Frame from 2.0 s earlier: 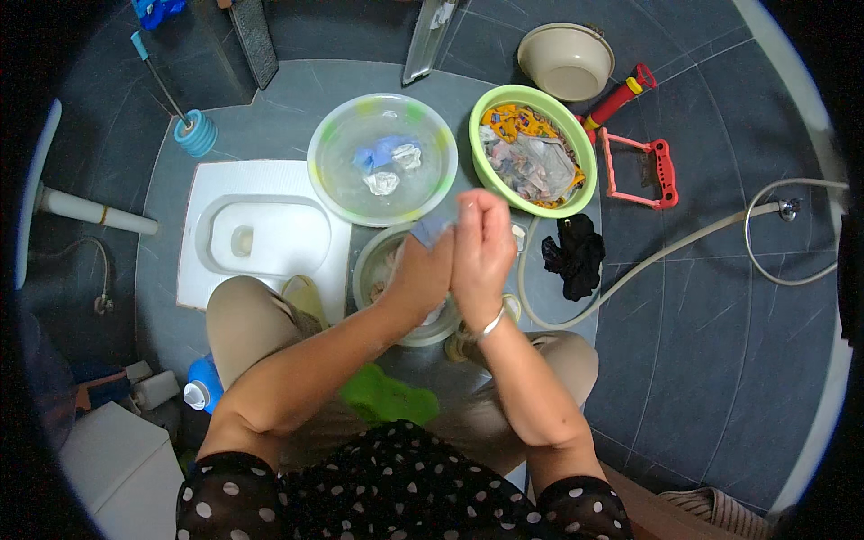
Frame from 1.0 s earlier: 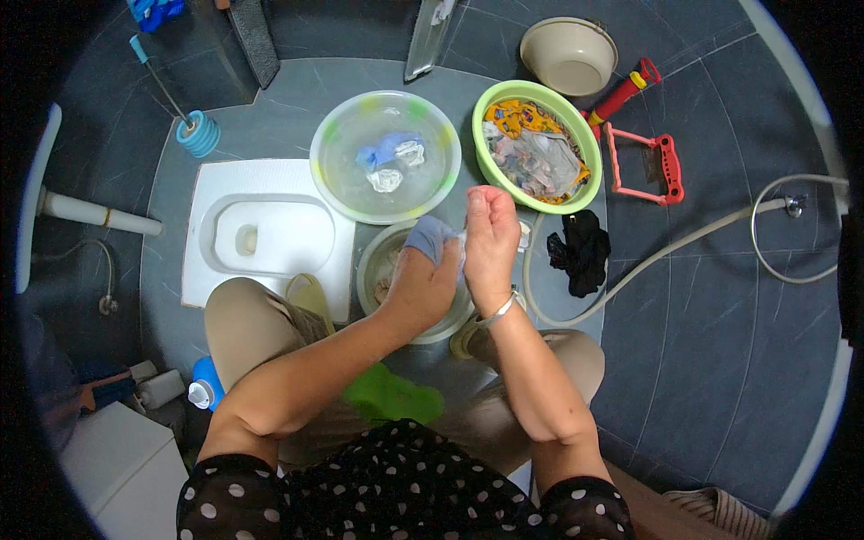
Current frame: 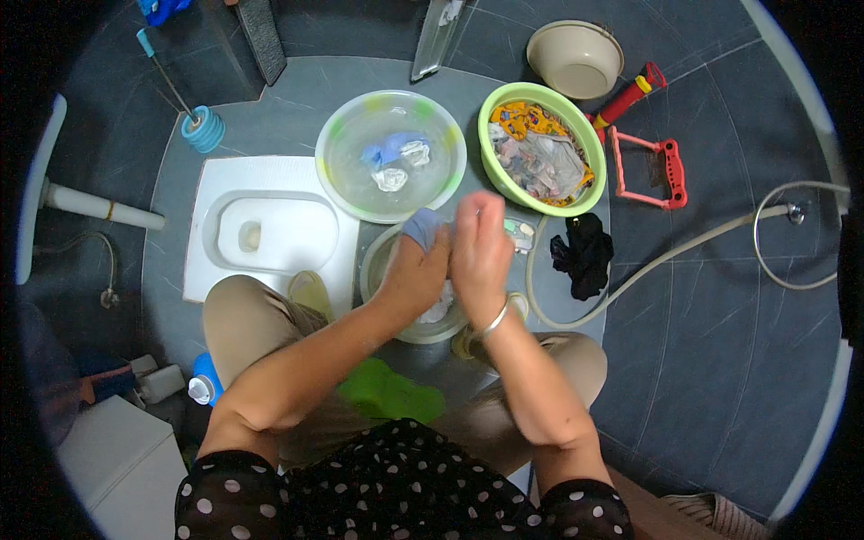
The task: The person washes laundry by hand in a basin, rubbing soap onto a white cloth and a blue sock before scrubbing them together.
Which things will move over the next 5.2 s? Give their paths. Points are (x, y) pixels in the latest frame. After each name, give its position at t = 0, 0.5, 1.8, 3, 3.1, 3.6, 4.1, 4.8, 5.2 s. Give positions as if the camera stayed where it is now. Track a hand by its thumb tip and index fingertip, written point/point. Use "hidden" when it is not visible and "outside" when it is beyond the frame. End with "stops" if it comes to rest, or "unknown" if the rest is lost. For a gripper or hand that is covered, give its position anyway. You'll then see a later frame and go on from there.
light blue sock: (425, 228) (427, 235) (425, 249) (433, 248) (444, 248) (431, 220) (439, 236) (439, 231) (421, 218)
left hand: (448, 229)/(446, 238) (446, 233)/(446, 241) (436, 252)/(437, 247) (436, 237)/(440, 236) (452, 249)/(454, 243) (454, 215)/(460, 225) (449, 224)/(446, 223) (451, 208)/(459, 216) (450, 218)/(449, 221)
right hand: (463, 211)/(466, 207) (465, 207)/(464, 227) (450, 251)/(437, 238) (462, 241)/(450, 246) (473, 229)/(461, 235) (481, 216)/(477, 211) (476, 203)/(475, 199) (477, 207)/(467, 200) (448, 221)/(452, 214)

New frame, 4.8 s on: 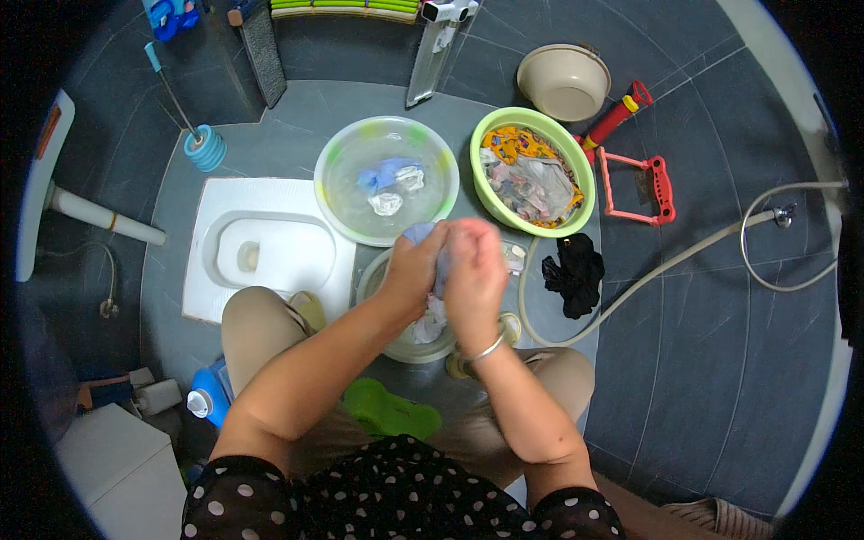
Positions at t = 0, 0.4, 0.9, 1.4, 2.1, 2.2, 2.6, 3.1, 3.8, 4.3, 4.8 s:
light blue sock: (435, 251) (418, 239) (417, 241) (438, 256) (412, 244) (444, 264) (459, 260) (416, 244) (414, 240) (455, 249) (412, 231)
left hand: (446, 229)/(453, 238) (445, 240)/(444, 242) (438, 235)/(445, 246) (443, 245)/(445, 253) (433, 237)/(439, 242) (450, 241)/(452, 244) (448, 227)/(454, 230) (446, 245)/(452, 249) (443, 239)/(449, 239) (443, 219)/(453, 226) (438, 224)/(443, 240)
right hand: (470, 228)/(461, 222) (444, 242)/(447, 235) (443, 241)/(446, 233) (461, 223)/(459, 219) (441, 244)/(443, 233) (463, 227)/(464, 219) (488, 217)/(478, 212) (444, 241)/(446, 229) (451, 239)/(453, 223) (495, 206)/(475, 216) (426, 259)/(430, 248)

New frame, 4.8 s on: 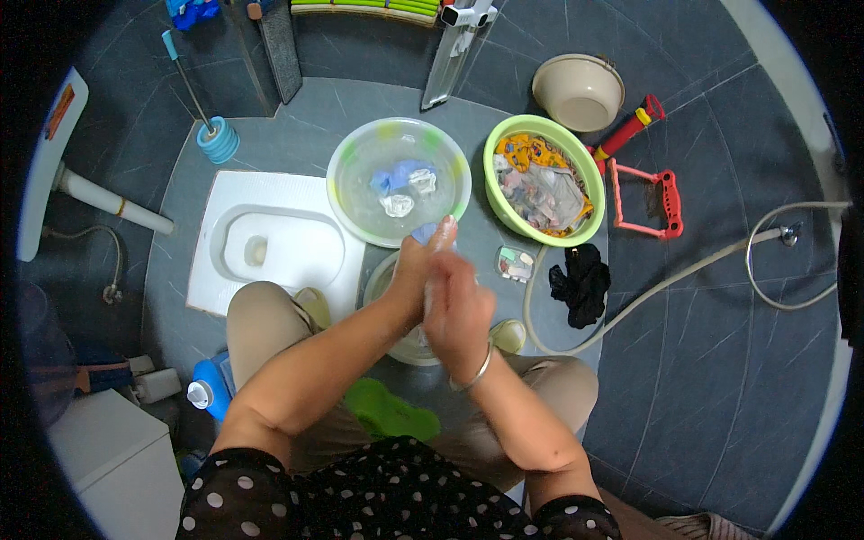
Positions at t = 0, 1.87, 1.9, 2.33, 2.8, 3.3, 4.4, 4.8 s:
light blue sock: (425, 234) (429, 245) (436, 245) (451, 271) (450, 268) (431, 247) (453, 251) (445, 254)
left hand: (451, 227)/(455, 244) (452, 228)/(456, 241) (453, 229)/(458, 241) (455, 236)/(463, 245) (453, 240)/(459, 236) (422, 210)/(439, 231) (432, 206)/(453, 216) (434, 210)/(443, 231)
right hand: (438, 262)/(443, 250) (443, 257)/(447, 254) (454, 247)/(457, 244) (466, 228)/(466, 240) (470, 226)/(466, 236) (435, 261)/(443, 249) (466, 246)/(467, 247) (453, 245)/(459, 245)

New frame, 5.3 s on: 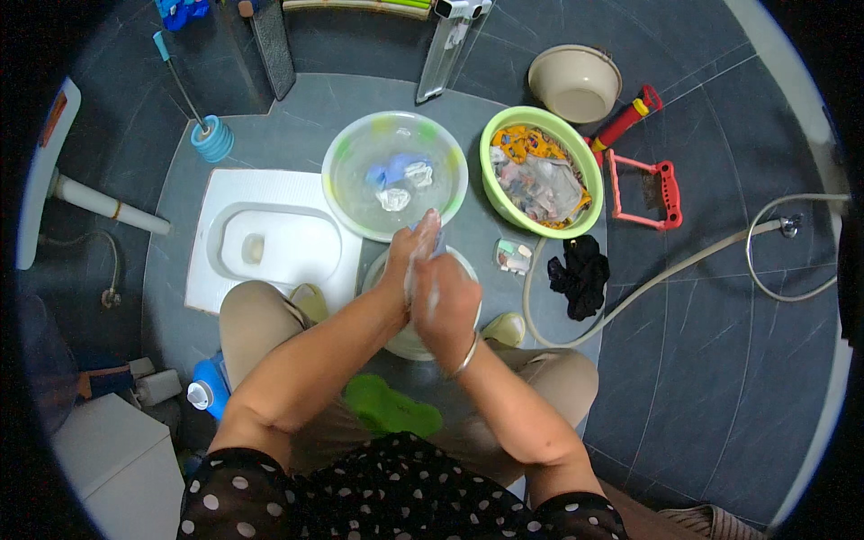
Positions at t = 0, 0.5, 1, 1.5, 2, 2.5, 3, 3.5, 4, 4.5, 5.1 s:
light blue sock: (436, 243) (459, 239) (451, 244) (448, 267) (442, 261) (436, 255) (429, 249) (437, 258) hidden hidden (439, 247)
left hand: (436, 213)/(440, 231) (439, 215)/(457, 224) (445, 219)/(452, 226) (445, 231)/(457, 238) (427, 219)/(440, 242) (430, 228)/(436, 233) (419, 216)/(440, 225) (426, 221)/(442, 231) (430, 225)/(441, 233) (425, 224)/(433, 228) (408, 209)/(429, 212)
right hand: (425, 255)/(430, 264) (474, 230)/(490, 236) (455, 223)/(460, 216) (467, 206)/(468, 210) (423, 259)/(423, 262) (423, 238)/(434, 230) (451, 225)/(454, 221) (451, 218)/(451, 212) (431, 227)/(437, 224) (415, 250)/(422, 246) (476, 227)/(464, 225)

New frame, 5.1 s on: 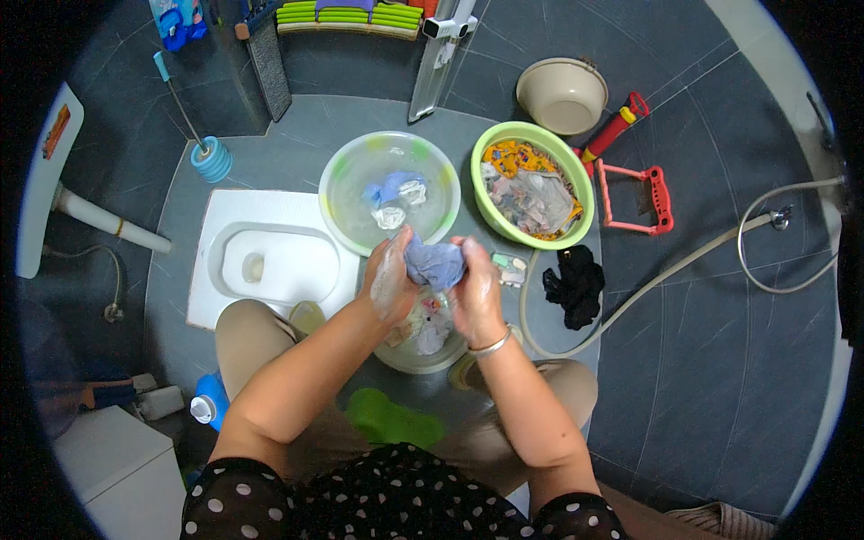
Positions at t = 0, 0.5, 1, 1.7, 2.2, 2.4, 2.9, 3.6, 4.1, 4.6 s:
light blue sock: (433, 263) (441, 263) (437, 296) (424, 257) (453, 264) (461, 254) (420, 270) (442, 287) (427, 269) (429, 278)
left hand: (403, 227)/(423, 230) (430, 232)/(444, 247) (436, 250)/(449, 257) (414, 233)/(423, 253) (420, 247)/(434, 254) (420, 246)/(433, 251) (424, 224)/(436, 242) (436, 253)/(448, 257) (421, 231)/(425, 237) (433, 246)/(448, 255)
right hand: (469, 243)/(457, 241) (450, 237)/(452, 246) (450, 242)/(443, 246) (414, 280)/(411, 278) (490, 219)/(483, 232) (481, 226)/(477, 236) (386, 317)/(384, 311) (456, 233)/(452, 231) (410, 290)/(413, 278) (427, 255)/(422, 249)

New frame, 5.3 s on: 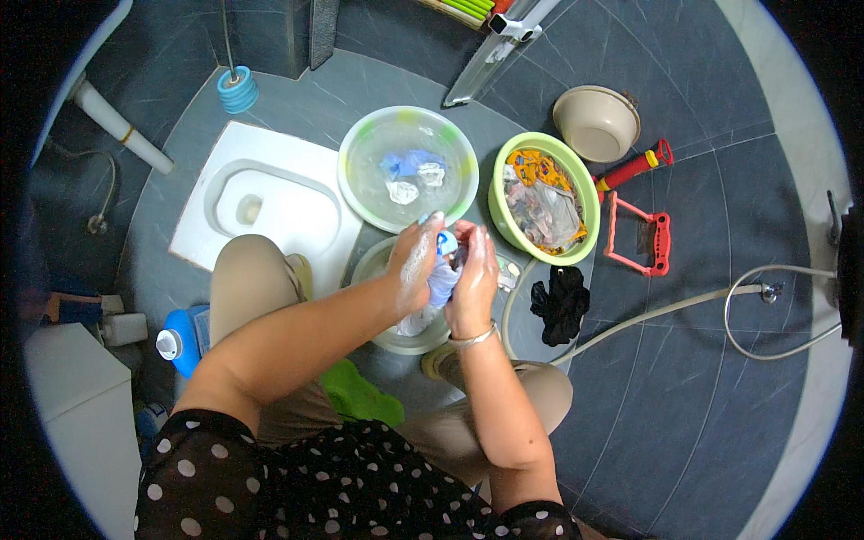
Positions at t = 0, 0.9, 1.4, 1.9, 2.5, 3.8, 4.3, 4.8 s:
light blue sock: (444, 270) (452, 280) (456, 285) (462, 246) (441, 259) hidden (449, 281) (462, 253)
left hand: (440, 214)/(450, 228) (438, 211)/(448, 234) (466, 232)/(475, 252) (457, 226)/(460, 223) (457, 211)/(462, 235) (454, 223)/(468, 239) (454, 235)/(465, 254) (459, 228)/(469, 245)
right hand: (475, 235)/(460, 230) (444, 248)/(441, 252) (482, 222)/(480, 227) (493, 248)/(487, 239) (455, 247)/(450, 246) (463, 241)/(460, 235) (476, 228)/(473, 224) (485, 228)/(483, 222)

